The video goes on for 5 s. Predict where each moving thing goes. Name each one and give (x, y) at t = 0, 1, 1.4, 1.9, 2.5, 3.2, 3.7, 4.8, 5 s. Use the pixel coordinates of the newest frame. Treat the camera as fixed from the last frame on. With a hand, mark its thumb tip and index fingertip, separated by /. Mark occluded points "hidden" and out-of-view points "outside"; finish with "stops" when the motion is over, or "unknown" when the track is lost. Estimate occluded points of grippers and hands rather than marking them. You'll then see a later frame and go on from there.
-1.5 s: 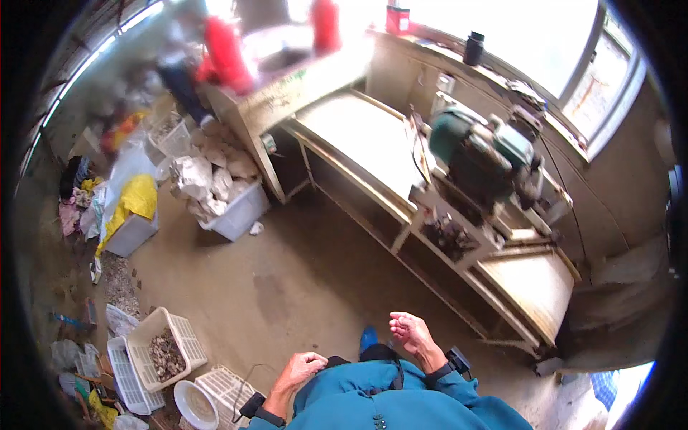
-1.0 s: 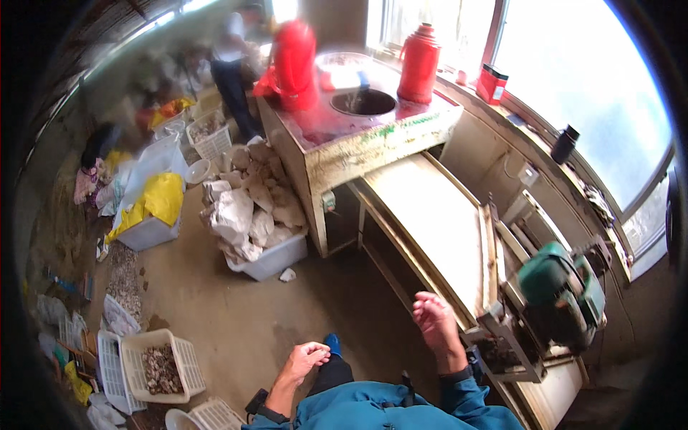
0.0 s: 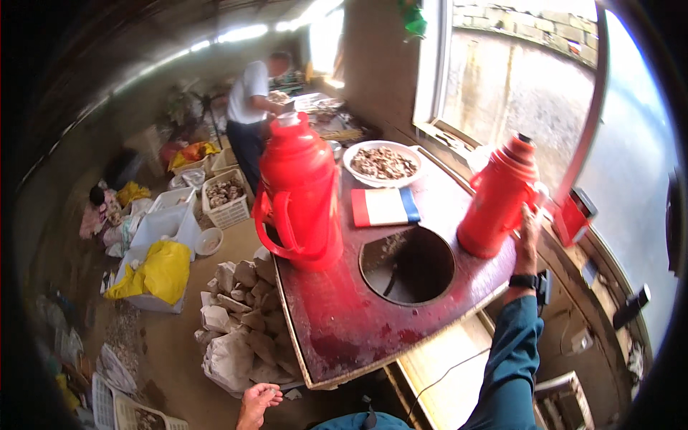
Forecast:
red thermos with silver stopper: (301, 191) (301, 191) (301, 191) (299, 193) (301, 190) (293, 188) (267, 361) outside outside
faded red thermos with dark stopper: (499, 197) (502, 212) (503, 220) (508, 223) (540, 291) (527, 391) outside hidden hidden
left hand: (272, 389)/(276, 388) (260, 262)/(261, 257) (278, 266)/(274, 245) (275, 257)/(274, 251) (254, 112)/(248, 104) (256, 39)/(258, 21) (142, 302)/(138, 233) outside outside
right hand: (524, 203)/(529, 200) (532, 205)/(529, 209) (542, 213)/(540, 215) (562, 222)/(556, 223) (605, 315)/(595, 325) outside unknown

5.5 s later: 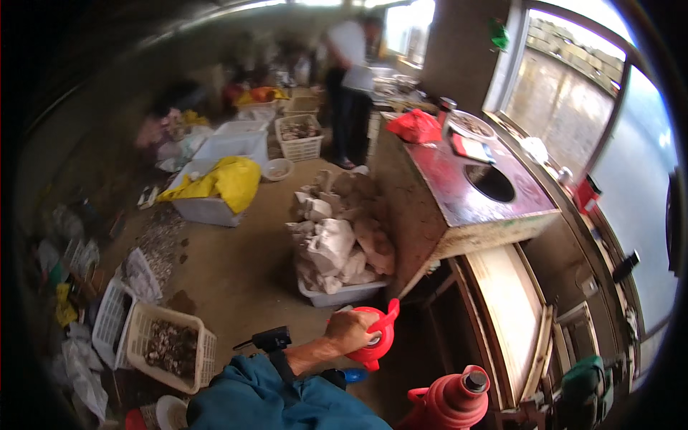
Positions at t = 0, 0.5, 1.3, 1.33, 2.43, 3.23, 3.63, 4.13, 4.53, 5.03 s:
red thermos with silver stopper: (369, 336) (258, 340) (193, 338) (191, 343) (219, 428) (175, 362) (167, 312) (162, 265) (156, 253) (147, 262)
faded red thermos with dark stopper: (451, 403) (392, 347) (281, 298) (277, 300) (246, 306) (248, 289) (244, 267) (250, 252) (231, 235) (212, 222)
left hand: (379, 333)/(374, 323) (257, 321)/(249, 322) (193, 343)/(188, 345) (190, 345)/(186, 347) outside (163, 372)/(160, 373) (147, 317)/(145, 318) (153, 266)/(152, 265) (157, 254)/(155, 257) (146, 260)/(146, 265)
right hand: outside (385, 347)/(387, 341) (306, 294)/(315, 285) (300, 295)/(312, 282) (256, 279)/(263, 294) (272, 269)/(277, 291) (267, 255)/(270, 277) (269, 247)/(265, 262) (241, 227)/(244, 227) (226, 198)/(224, 213)

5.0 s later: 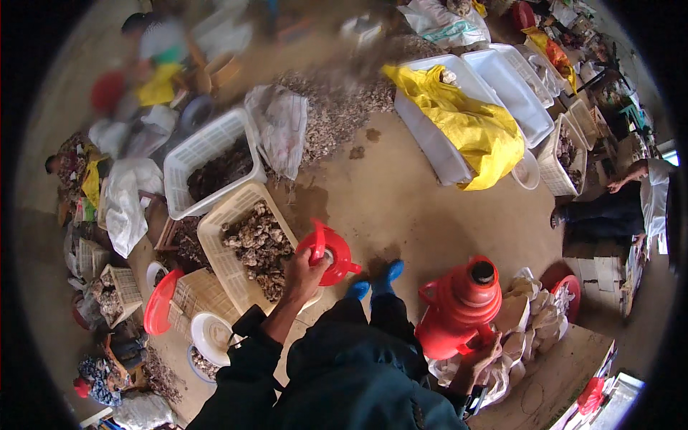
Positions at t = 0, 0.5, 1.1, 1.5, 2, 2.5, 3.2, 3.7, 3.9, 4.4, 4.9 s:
red thermos with silver stopper: (326, 257) (330, 229) (335, 215) (324, 217) (344, 217) (390, 216) (431, 253) (428, 361) (419, 405) outside outside
faded red thermos with dark stopper: (460, 307) (467, 265) (465, 265) (447, 263) (451, 272) (467, 304) (436, 395) outside outside outside outside
left hand: (328, 259)/(320, 254) (316, 234)/(313, 240) (330, 223)/(325, 225) (316, 223)/(312, 223) (327, 219)/(325, 217) (375, 204)/(372, 203) (428, 240)/(427, 237) (433, 352)/(431, 347) (428, 398)/(428, 391) outside outside
right hand: (501, 333)/(481, 330) (504, 283)/(486, 294) (494, 272)/(479, 284) (472, 277)/(460, 285) (465, 291)/(452, 298) (477, 336)/(455, 335) outside/(405, 423) outside outside outside (230, 429)/(242, 429)

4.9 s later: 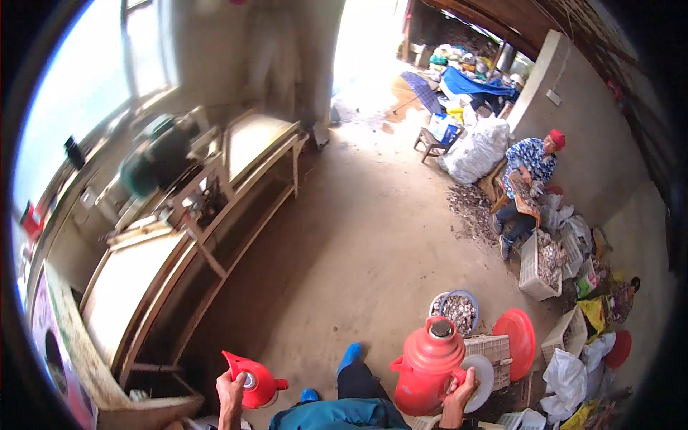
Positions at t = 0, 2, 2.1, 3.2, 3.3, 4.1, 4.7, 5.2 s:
red thermos with silver stopper: (255, 384) (365, 105) (369, 103) (416, 102) (417, 103) (413, 118) (417, 116) hidden
faded red thermos with dark stopper: (430, 364) (427, 111) (427, 110) (439, 106) (437, 108) (430, 105) (433, 107) (429, 112)
left hand: (242, 377)/(242, 374) (362, 102)/(361, 104) (366, 100)/(365, 102) (414, 99)/(411, 101) (415, 100)/(414, 102) (414, 109)/(416, 112) (418, 111)/(418, 114) (431, 113)/(432, 116)
right hand: (476, 371)/(461, 380) (444, 111)/(437, 113) (444, 109)/(438, 111) (443, 102)/(439, 102) (436, 105)/(438, 104) (426, 102)/(420, 102) (429, 104)/(424, 104) (425, 111)/(422, 113)

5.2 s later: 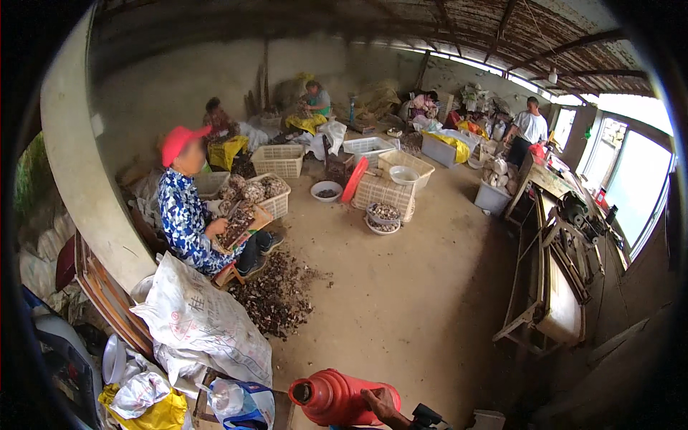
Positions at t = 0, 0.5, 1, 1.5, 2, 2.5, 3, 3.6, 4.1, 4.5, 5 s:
red thermos with silver stopper: hidden hidden hidden outside outside outside outside outside outside (312, 427) (314, 359)
faded red thermos with dark stopper: (342, 398) (338, 401) (334, 409) (321, 414) (320, 415) (315, 410) (313, 423) (344, 415) (405, 386) (437, 359) (448, 298)
left hand: outside outside outside outside outside outside outside outside outside outside (304, 361)/(306, 364)
right hand: (362, 394)/(363, 398) (360, 394)/(367, 407) (352, 400)/(360, 412) (350, 390)/(360, 404) (345, 390)/(357, 401) (341, 386)/(352, 400) (348, 407)/(348, 422) (383, 405)/(385, 419) (441, 375)/(439, 387) (471, 345)/(459, 358) (454, 287)/(444, 300)

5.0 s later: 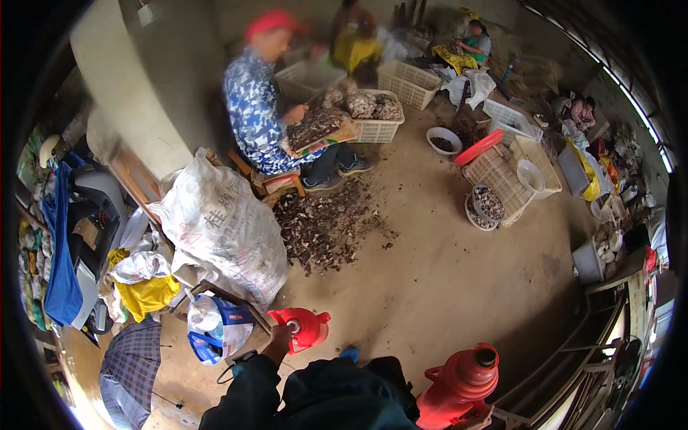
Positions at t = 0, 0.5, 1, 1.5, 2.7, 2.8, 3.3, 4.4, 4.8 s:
red thermos with silver stopper: (302, 328) (334, 276) (356, 224) (363, 178) (394, 153) (393, 152) (390, 156) (405, 145) (404, 153)
faded red thermos with dark stopper: (459, 387) (488, 283) (494, 188) (481, 161) (487, 144) (486, 153) (481, 145) (499, 160) (509, 178)
left hand: (291, 326)/(292, 328) (315, 269)/(315, 272) (347, 222)/(347, 225) (355, 181)/(354, 185) (384, 153)/(385, 156) (385, 152)/(386, 155) (373, 150)/(374, 153) (393, 137)/(391, 140) (401, 151)/(396, 154)
right hand: (474, 384)/(455, 384) (521, 294)/(506, 299) (524, 186)/(509, 193) (509, 161)/(504, 169) (509, 140)/(500, 148) (507, 150)/(500, 158) (502, 147)/(498, 154) (521, 165)/(516, 173) (535, 180)/(525, 188)

